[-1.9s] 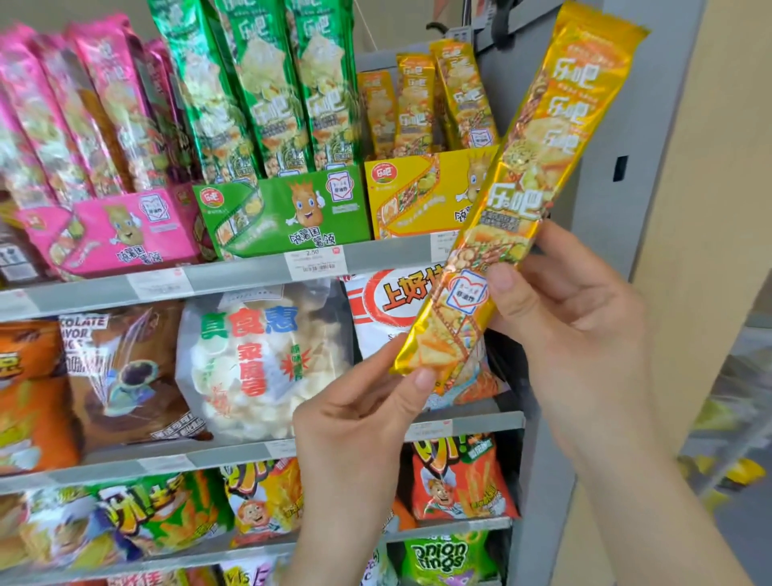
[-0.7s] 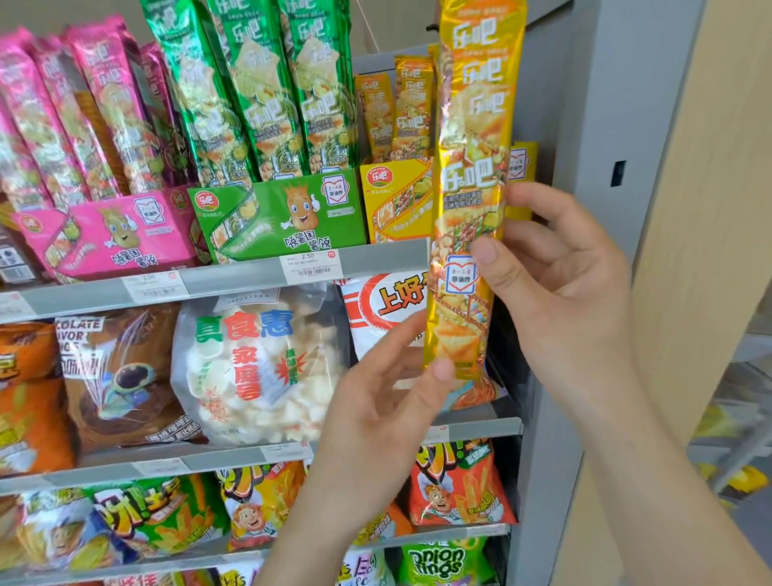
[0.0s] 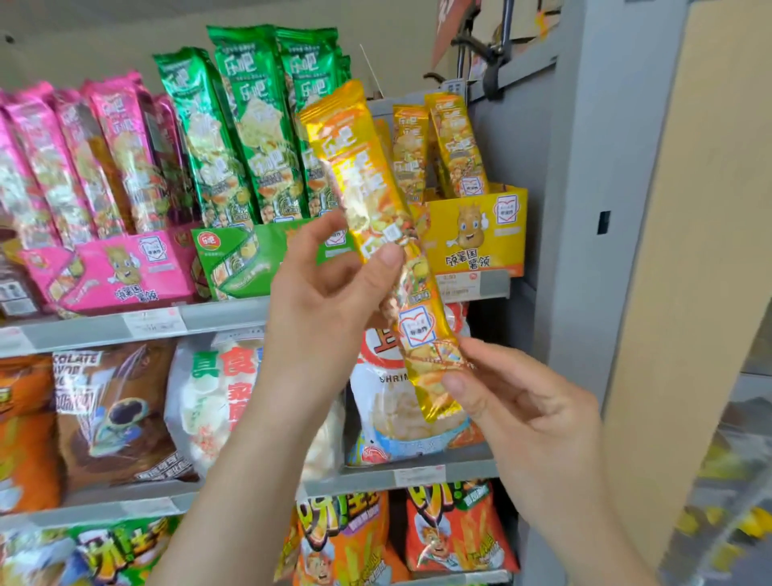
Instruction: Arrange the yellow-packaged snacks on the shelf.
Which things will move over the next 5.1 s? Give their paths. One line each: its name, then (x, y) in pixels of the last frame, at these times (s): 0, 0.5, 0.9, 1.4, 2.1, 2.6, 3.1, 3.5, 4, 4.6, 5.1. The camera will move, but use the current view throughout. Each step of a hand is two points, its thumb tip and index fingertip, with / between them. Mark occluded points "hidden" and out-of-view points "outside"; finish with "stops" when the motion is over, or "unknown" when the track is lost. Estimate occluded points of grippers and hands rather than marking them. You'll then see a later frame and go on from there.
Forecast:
long yellow snack pack: (386, 248) (416, 211) outside (440, 93) (443, 141) (449, 163) stops
long yellow snack pack: (410, 155) (410, 155) (410, 155) (410, 155) (410, 155) (436, 46) (436, 60) (464, 226) (451, 291) (469, 316) (451, 321)
left hand: (402, 248)/(369, 212) (417, 151)/(418, 188) outside (427, 71)/(437, 85) (397, 164)/(406, 152) (395, 51)/(410, 12) (421, 34)/outside (413, 57)/(440, 88) (384, 151)/(399, 130) (381, 205)/(388, 188) (452, 262)/(384, 201)
right hand: (450, 381)/(453, 336) (460, 349)/(470, 360) (459, 213)/(474, 146) (429, 144)/(461, 99) (455, 178)/(445, 168) (448, 168)/(436, 156) (460, 130)/(454, 75) (504, 297)/(500, 240) (548, 341)/(465, 320) (532, 379)/(518, 329) (514, 388)/(508, 332)

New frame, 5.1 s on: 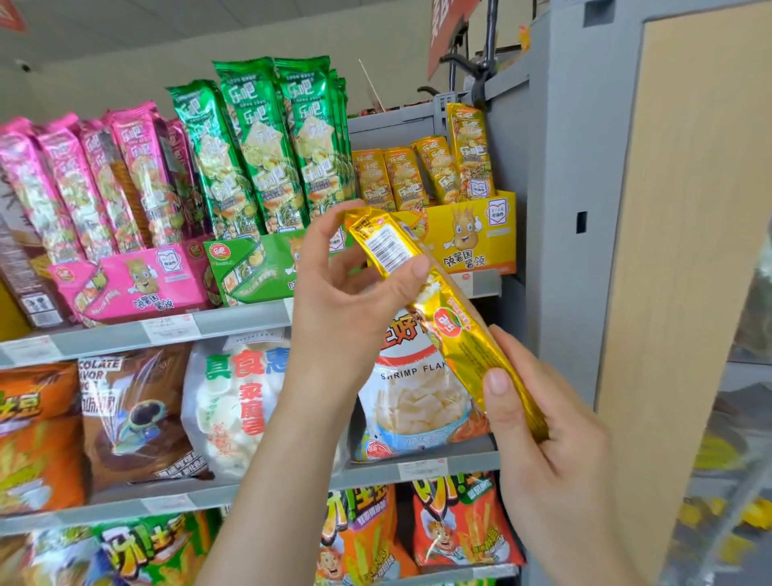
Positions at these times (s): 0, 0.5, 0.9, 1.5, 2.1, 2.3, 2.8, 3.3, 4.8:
long yellow snack pack: (446, 320) (428, 328) (373, 332) (360, 321) (383, 308) (368, 292) (399, 281) (394, 251) (426, 166)
left hand: (437, 263)/(376, 210) (452, 322)/(424, 299) (397, 290)/(393, 287) (370, 302)/(371, 304) (423, 366)/(418, 335) (411, 351)/(404, 319) (410, 365)/(406, 322) (408, 256)/(393, 219) (405, 170)/(417, 143)
right hand: (497, 375)/(491, 325) (457, 396)/(479, 342) (448, 394)/(425, 346) (404, 450)/(399, 378) (396, 457)/(420, 374) (399, 435)/(407, 350) (424, 416)/(436, 394) (461, 395)/(464, 382) (396, 228)/(421, 205)

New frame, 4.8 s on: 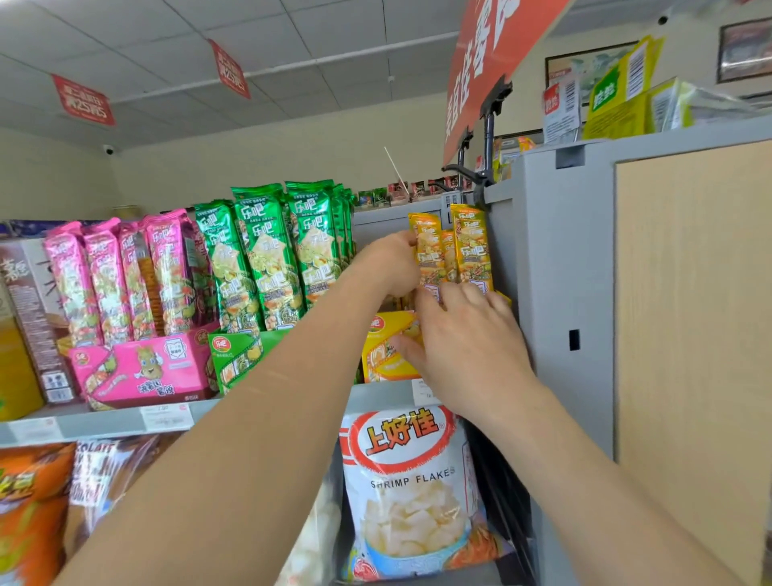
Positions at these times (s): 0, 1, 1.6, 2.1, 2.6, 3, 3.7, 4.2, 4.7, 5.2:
long yellow snack pack: hidden (401, 158) (398, 392) (409, 426) (416, 450) (428, 427) (390, 388) (369, 365) (396, 350) (404, 279)
left hand: (406, 267)/(420, 240) (408, 188)/(345, 99) (318, 262)/(355, 264) (333, 306)/(367, 308) (348, 318)/(358, 343) (394, 327)/(356, 291) (422, 406)/(412, 360) (407, 393)/(411, 385) (370, 285)/(382, 279) (388, 212)/(370, 172)
right hand: (389, 330)/(418, 304) (413, 325)/(426, 278) (443, 481)/(425, 428) (454, 514)/(430, 459) (472, 519)/(454, 466) (484, 520)/(473, 456) (485, 464)/(424, 461) (444, 494)/(427, 432) (417, 529)/(439, 468) (424, 425)/(447, 407)

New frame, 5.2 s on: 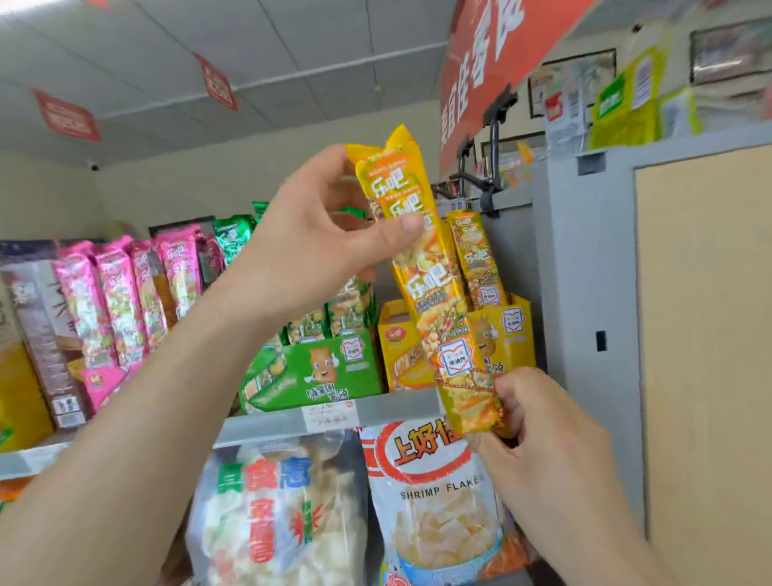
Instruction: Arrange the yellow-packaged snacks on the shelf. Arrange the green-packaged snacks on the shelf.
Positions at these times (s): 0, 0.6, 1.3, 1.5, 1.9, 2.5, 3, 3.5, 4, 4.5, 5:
long yellow snack pack: (429, 284) (412, 233) (407, 260) (410, 274) (404, 282) stops
long green snack pack: (351, 302) (351, 302) (351, 302) (351, 302) (351, 302) (351, 302) (335, 268) (331, 199) (331, 389) (345, 499) (307, 536)
left hand: (421, 219)/(399, 180) (411, 171)/(412, 92) (404, 274)/(406, 265) (409, 284)/(408, 277) (344, 208)/(373, 184) (316, 227)/(304, 178) (299, 242)/(297, 189) (293, 243)/(290, 184) (284, 305)/(302, 284) (292, 386)/(288, 408) (249, 420)/(284, 404)
right hand: (454, 428)/(478, 409) (406, 327)/(429, 297) (409, 337)/(435, 322) (414, 344)/(434, 320) (427, 332)/(440, 323) (343, 280)/(356, 251) (310, 284)/(338, 242) (315, 194)/(326, 154) (313, 377)/(328, 317) (324, 511)/(326, 476) (284, 574)/(304, 567)

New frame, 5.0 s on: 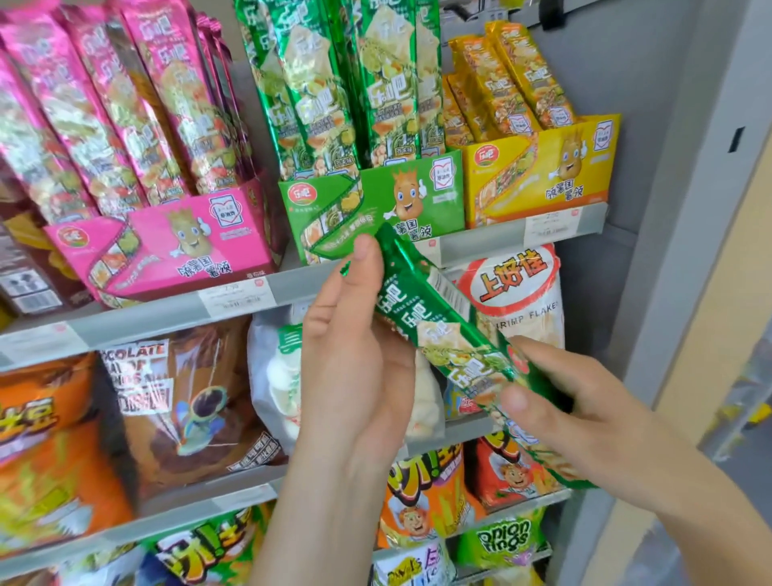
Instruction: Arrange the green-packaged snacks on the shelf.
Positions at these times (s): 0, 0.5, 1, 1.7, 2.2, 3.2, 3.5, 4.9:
long green snack pack: (470, 360) (447, 366) (428, 350) (420, 373) (388, 359) (360, 318) (367, 303) outside
left hand: (379, 249)/(404, 234) (370, 277)/(371, 284) (446, 347)/(413, 323) (419, 361)/(404, 321) (393, 360)/(383, 322) (373, 328)/(369, 289) (394, 299)/(381, 281) outside
right hand: (509, 382)/(476, 387) (484, 438)/(461, 410) (455, 415)/(448, 386) (472, 404)/(434, 405) (460, 409)/(423, 427) (463, 435)/(486, 366) (518, 385)/(499, 381) (467, 68)/outside

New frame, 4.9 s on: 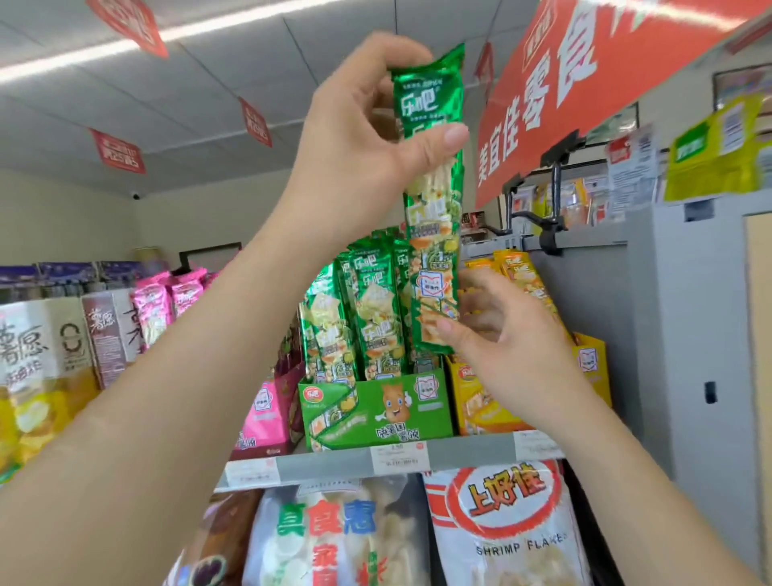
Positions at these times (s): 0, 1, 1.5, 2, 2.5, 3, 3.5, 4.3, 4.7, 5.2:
long green snack pack: (432, 205) (416, 315) (413, 313) (421, 300) stops
long green snack pack: (410, 320) (419, 268) (423, 243) (525, 244) (552, 452) (573, 525) (619, 567) (559, 493) (536, 502) (506, 447)
left hand: (469, 137)/(433, 85) (416, 247)/(415, 230) (399, 257)/(404, 239) (398, 257)/(409, 222) (487, 314)/(501, 326) (472, 362)/(481, 371) (520, 371)/(540, 387) (602, 499)/(556, 449) (534, 456)/(511, 419) (581, 523)/(551, 468)
right hand: (428, 322)/(436, 291) (422, 252)/(417, 229) (420, 226)/(424, 219) (575, 157)/(588, 134) (506, 352)/(512, 334) (605, 534)/(523, 502) (674, 571)/(569, 537) (617, 561)/(561, 499) outside/(554, 559) outside/(556, 478)

